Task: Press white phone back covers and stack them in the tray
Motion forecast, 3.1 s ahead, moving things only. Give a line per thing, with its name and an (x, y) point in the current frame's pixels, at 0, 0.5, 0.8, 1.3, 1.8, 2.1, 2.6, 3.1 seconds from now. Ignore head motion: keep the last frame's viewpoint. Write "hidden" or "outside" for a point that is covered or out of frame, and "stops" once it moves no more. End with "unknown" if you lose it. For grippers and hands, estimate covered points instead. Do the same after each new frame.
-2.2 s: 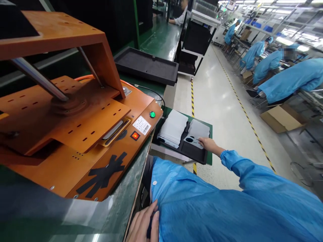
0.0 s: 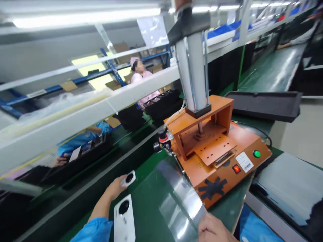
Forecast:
white phone back cover with black camera ring: (121, 187) (121, 183) (122, 181) outside outside outside stops

